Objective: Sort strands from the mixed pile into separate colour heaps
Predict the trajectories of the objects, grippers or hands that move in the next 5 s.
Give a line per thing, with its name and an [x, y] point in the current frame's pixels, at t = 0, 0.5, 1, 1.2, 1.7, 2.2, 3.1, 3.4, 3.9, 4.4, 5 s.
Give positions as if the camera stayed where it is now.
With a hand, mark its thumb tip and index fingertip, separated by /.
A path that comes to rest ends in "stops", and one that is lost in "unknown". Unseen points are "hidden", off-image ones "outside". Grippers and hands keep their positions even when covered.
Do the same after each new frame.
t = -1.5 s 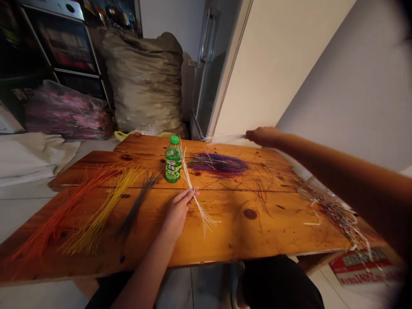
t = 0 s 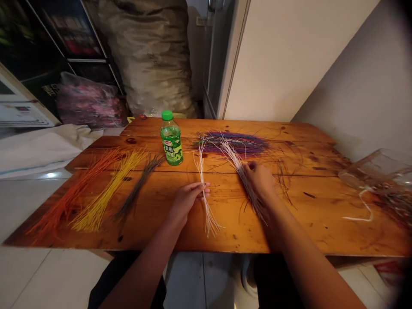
bundle of mixed white and grey strands: [242, 174] [232, 181] stops
single white strand: hidden [276, 143] [205, 179] hidden hidden hidden hidden hidden hidden hidden hidden
left hand: [205, 185]/[209, 184] [204, 183]/[208, 182] [209, 184]/[213, 185] [209, 184]/[211, 183] [206, 183]/[209, 183] [205, 183]/[206, 183] [212, 186]/[215, 187] [212, 185]/[214, 187] [214, 188]/[216, 190] [210, 185]/[212, 188] [209, 185]/[211, 188]
right hand: [246, 165]/[247, 169] [269, 147]/[263, 147] [206, 186]/[204, 182] [207, 187]/[205, 180] [230, 172]/[231, 172] [241, 169]/[243, 173] [214, 172]/[208, 174] [214, 173]/[210, 177] [209, 178]/[214, 183] [229, 167]/[231, 169] [241, 169]/[242, 175]

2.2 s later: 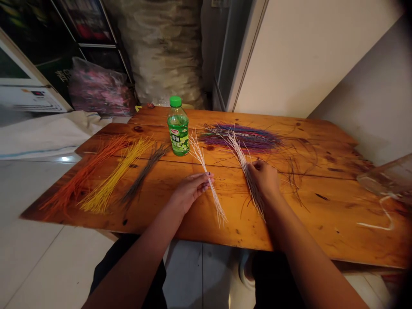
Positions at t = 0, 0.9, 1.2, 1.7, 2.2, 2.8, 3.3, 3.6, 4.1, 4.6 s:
single white strand: hidden hidden hidden hidden hidden [251, 161] [253, 158] [251, 155] [213, 171] hidden
left hand: [210, 174]/[211, 175] [218, 178]/[220, 180] [217, 178]/[219, 180] [219, 180]/[221, 183] [215, 177]/[217, 180] [214, 177]/[216, 180] [214, 176]/[216, 180] [216, 177]/[218, 181] [218, 180]/[222, 183] [219, 180]/[221, 183]
right hand: [248, 163]/[249, 168] [220, 164]/[213, 166] [220, 165]/[215, 169] [215, 170]/[220, 175] [236, 161]/[239, 163] [249, 164]/[249, 170] [253, 159]/[250, 161] [249, 157]/[242, 159] [214, 174]/[209, 173] [214, 173]/[216, 177]

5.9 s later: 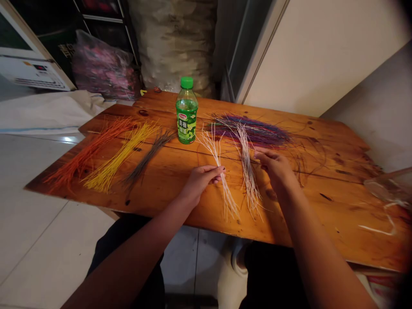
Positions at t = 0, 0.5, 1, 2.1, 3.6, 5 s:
single white strand: [254, 149] [223, 161] hidden hidden hidden hidden
right hand: [253, 154]/[251, 150] [226, 172]/[217, 163] [231, 164]/[221, 161] [239, 157]/[238, 159] [223, 170]/[223, 175] [247, 161]/[248, 163]

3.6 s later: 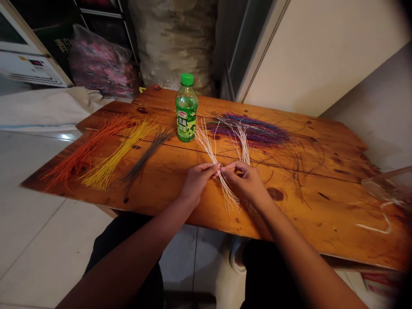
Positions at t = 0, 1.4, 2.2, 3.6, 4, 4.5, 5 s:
right hand: [223, 169]/[223, 173] [247, 160]/[247, 162] [222, 170]/[223, 172] [244, 162]/[242, 162] [249, 158]/[248, 161] [222, 170]/[219, 167] [220, 171]/[220, 173]

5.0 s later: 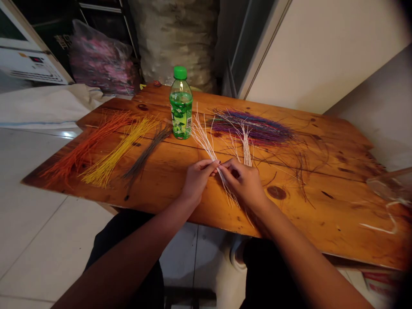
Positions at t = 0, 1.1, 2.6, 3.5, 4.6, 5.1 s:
left hand: [220, 162]/[221, 167] [213, 157]/[214, 162] [212, 157]/[213, 161] [213, 157]/[214, 163] [213, 159]/[213, 165] [213, 159]/[213, 166]
right hand: [221, 169]/[221, 171] [251, 153]/[249, 156] [232, 176]/[225, 170] [228, 168]/[226, 165] [239, 166]/[240, 165] [237, 167]/[240, 169]

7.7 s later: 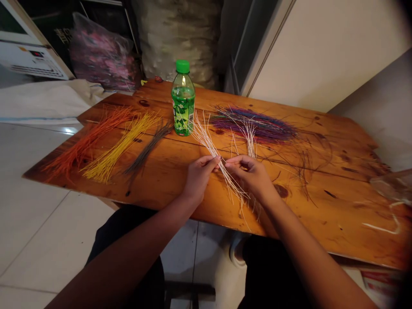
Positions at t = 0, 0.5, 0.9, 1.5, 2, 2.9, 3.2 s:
left hand: [221, 157]/[223, 164] [220, 156]/[221, 163] [222, 157]/[223, 164] [218, 155]/[219, 161] [215, 153]/[215, 155] [221, 155]/[221, 156] [220, 155]/[221, 156]
right hand: [226, 166]/[226, 165] [228, 164]/[226, 161] [227, 165]/[226, 164] [235, 161]/[235, 160] [235, 169]/[234, 170] [236, 172]/[240, 173] [238, 170]/[241, 172]

